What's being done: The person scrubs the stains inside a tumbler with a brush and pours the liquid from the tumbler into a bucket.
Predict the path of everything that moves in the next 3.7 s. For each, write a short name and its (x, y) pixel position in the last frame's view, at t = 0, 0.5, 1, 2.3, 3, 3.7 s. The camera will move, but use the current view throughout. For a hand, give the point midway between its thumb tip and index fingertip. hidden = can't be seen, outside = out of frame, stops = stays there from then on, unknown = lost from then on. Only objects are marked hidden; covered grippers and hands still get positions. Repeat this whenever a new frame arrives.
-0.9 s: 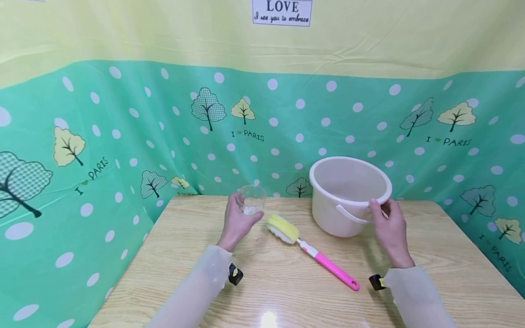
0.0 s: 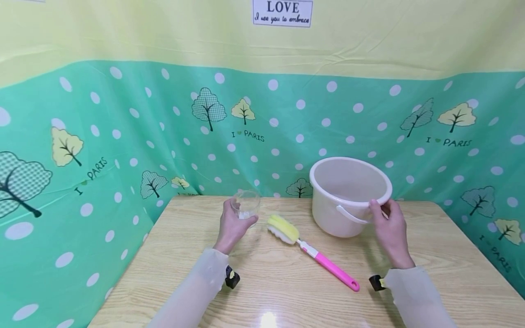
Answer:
clear plastic tumbler: (247, 206) (245, 209) (244, 215) (245, 221) stops
left hand: (242, 208) (240, 211) (239, 215) (239, 219) (239, 219) (234, 213)

